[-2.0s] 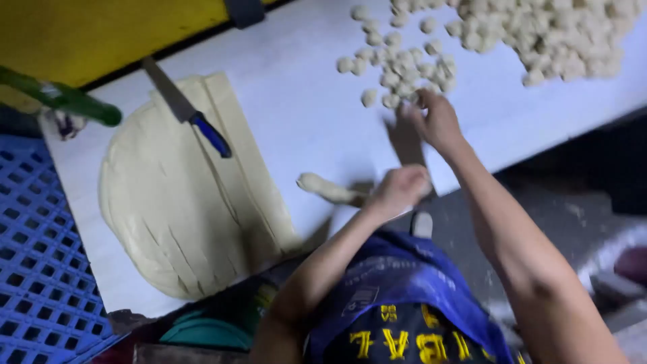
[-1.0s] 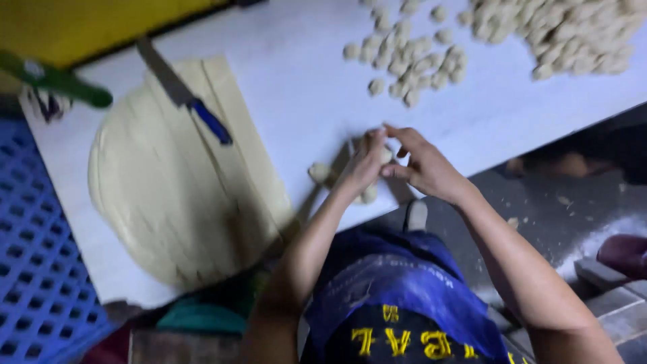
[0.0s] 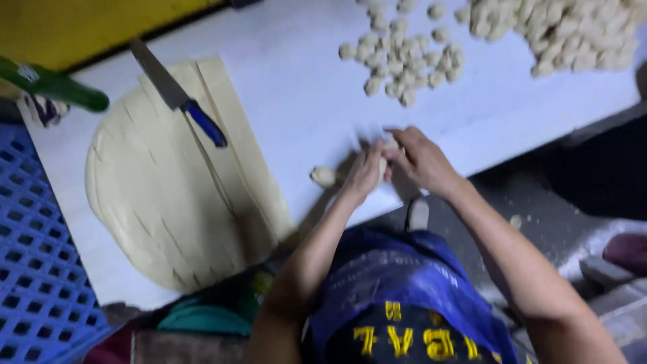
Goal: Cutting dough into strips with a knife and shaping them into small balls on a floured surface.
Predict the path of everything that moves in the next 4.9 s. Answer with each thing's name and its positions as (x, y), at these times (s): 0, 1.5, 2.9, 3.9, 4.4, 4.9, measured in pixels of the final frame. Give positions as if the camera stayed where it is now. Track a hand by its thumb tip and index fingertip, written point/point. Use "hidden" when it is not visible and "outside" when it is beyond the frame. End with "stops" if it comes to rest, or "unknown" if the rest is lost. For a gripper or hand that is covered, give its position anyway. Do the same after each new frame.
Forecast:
short dough rope: (364, 170) (385, 165) (381, 162) (383, 166) (395, 163) (407, 159)
small dough ball: hidden hidden hidden hidden (440, 85) (427, 98)
left hand: (375, 141)/(391, 161) (382, 139)/(395, 155) (383, 151)/(386, 124) (391, 139)/(400, 149) (460, 192)/(454, 196) (404, 136)/(411, 162)
right hand: (383, 150)/(387, 131) (390, 152)/(391, 136) (390, 163)/(395, 119) (389, 158)/(391, 139) (440, 78)/(441, 89) (401, 156)/(404, 139)

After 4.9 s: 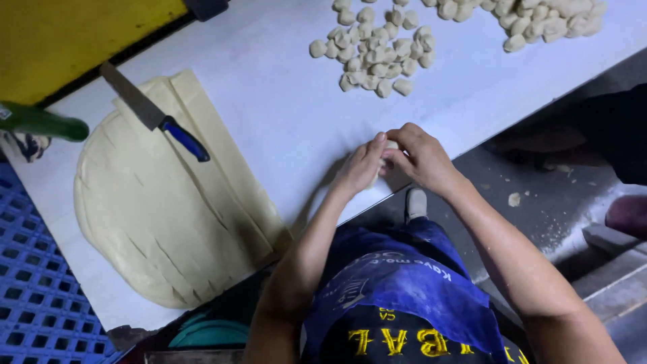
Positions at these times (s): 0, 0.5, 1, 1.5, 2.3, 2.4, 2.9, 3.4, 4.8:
short dough rope: (388, 154) (389, 153) (391, 153) (409, 154) (395, 174) (398, 170) (356, 151) (370, 163) (388, 158)
left hand: (381, 132)/(394, 157) (500, 197)/(470, 222) (386, 131)/(395, 155) (410, 140)/(412, 163) (394, 131)/(399, 171) (394, 137)/(402, 167) (346, 123)/(367, 146) (366, 143)/(381, 156) (373, 128)/(391, 128)
right hand: (381, 152)/(383, 134) (421, 65)/(432, 81) (385, 150)/(385, 124) (415, 105)/(420, 120) (403, 140)/(395, 142) (408, 133)/(399, 143) (390, 185)/(385, 175) (361, 175)/(366, 147) (385, 175)/(384, 130)

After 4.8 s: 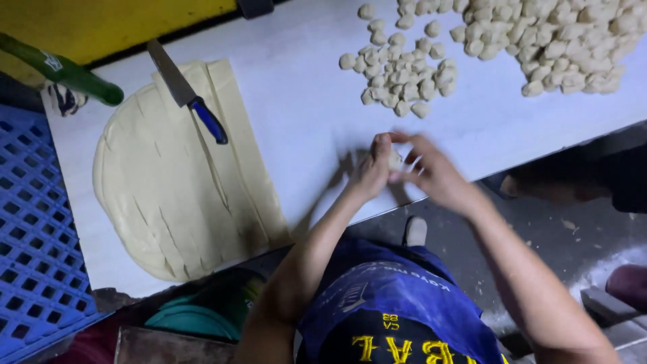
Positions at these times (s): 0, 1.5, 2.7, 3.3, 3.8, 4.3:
blue-handled knife: (189, 96) (189, 96) (185, 98) (214, 73) (220, 87) (220, 87)
short dough rope: (394, 161) (445, 113) hidden hidden hidden hidden
long dough strip: (204, 170) (204, 170) (204, 170) (204, 170) (220, 163) (195, 162)
left hand: (384, 129)/(402, 134) (365, 152)/(355, 163) (322, 186)/(327, 191) (178, 170)/(180, 165) (150, 64)/(160, 70) (138, 71)/(148, 86)
right hand: (388, 174)/(394, 132) (447, 125)/(451, 100) (203, 151)/(194, 125) (230, 112)/(211, 79) (261, 177)/(266, 157) (250, 170)/(258, 150)

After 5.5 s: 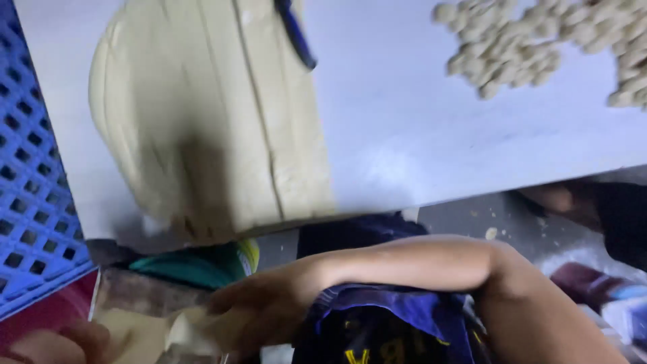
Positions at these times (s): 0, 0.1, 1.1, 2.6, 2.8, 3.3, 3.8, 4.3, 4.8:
long dough strip: (167, 332) (251, 297) (491, 124) (481, 156) (478, 159) (479, 147) (487, 147) (440, 141) (420, 162)
right hand: (249, 346)/(219, 318) (365, 315)/(319, 291) (426, 92)/(419, 71) (411, 123)/(411, 96) (411, 133)/(418, 104) (444, 172)/(455, 132) (514, 149)/(514, 137) (444, 147)/(437, 122) (431, 183)/(429, 160)

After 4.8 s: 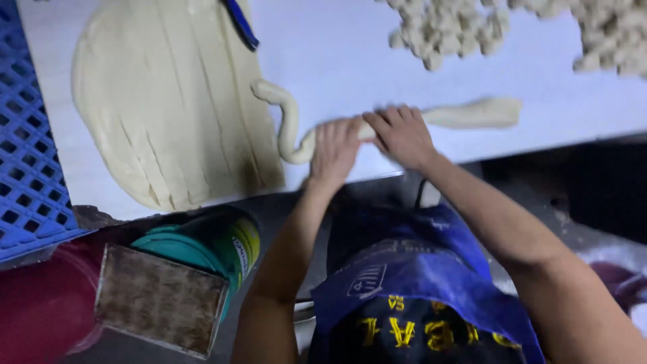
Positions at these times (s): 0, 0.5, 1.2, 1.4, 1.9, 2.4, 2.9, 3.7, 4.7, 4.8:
long dough strip: (366, 129) (415, 130) (369, 103) (358, 103) (356, 134) (360, 117) (398, 119) (366, 118) (370, 124) (365, 124)
left hand: (366, 143)/(360, 127) (425, 143)/(411, 119) (432, 83)/(423, 47) (423, 71)/(408, 33) (451, 151)/(455, 123) (462, 120)/(456, 88) (471, 112)/(477, 75) (488, 123)/(491, 93) (450, 128)/(440, 100) (443, 139)/(436, 115)
right hand: (373, 147)/(369, 125) (465, 134)/(468, 106) (433, 105)/(436, 80) (436, 82)/(449, 69) (469, 150)/(473, 113) (462, 127)/(480, 97) (493, 121)/(507, 80) (490, 125)/(492, 94) (484, 144)/(501, 111) (472, 148)/(489, 114)

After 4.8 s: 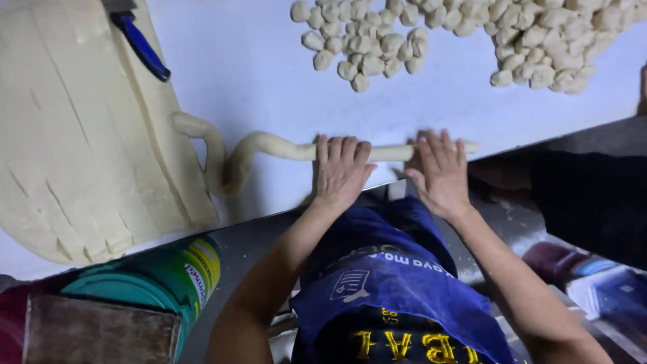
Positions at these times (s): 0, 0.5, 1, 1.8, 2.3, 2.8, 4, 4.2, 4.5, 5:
long dough strip: (298, 152) (297, 152) (312, 151) (325, 155) (326, 154) (289, 173) (277, 182) (260, 164) (257, 152) (285, 149)
left hand: (377, 164)/(368, 141) (377, 149)/(361, 149) (380, 153)/(364, 149) (444, 152)/(434, 126) (445, 165)/(435, 133) (355, 180)/(337, 171) (356, 154)/(366, 179) (333, 157)/(347, 190) (331, 149)/(338, 181) (348, 116)/(368, 130)
right hand: (404, 173)/(419, 138) (402, 158)/(404, 129) (420, 146)/(422, 121) (448, 148)/(448, 125) (448, 147)/(452, 117) (459, 160)/(463, 134) (364, 175)/(356, 150) (335, 180)/(338, 160) (346, 148)/(343, 155) (394, 196)/(395, 184)

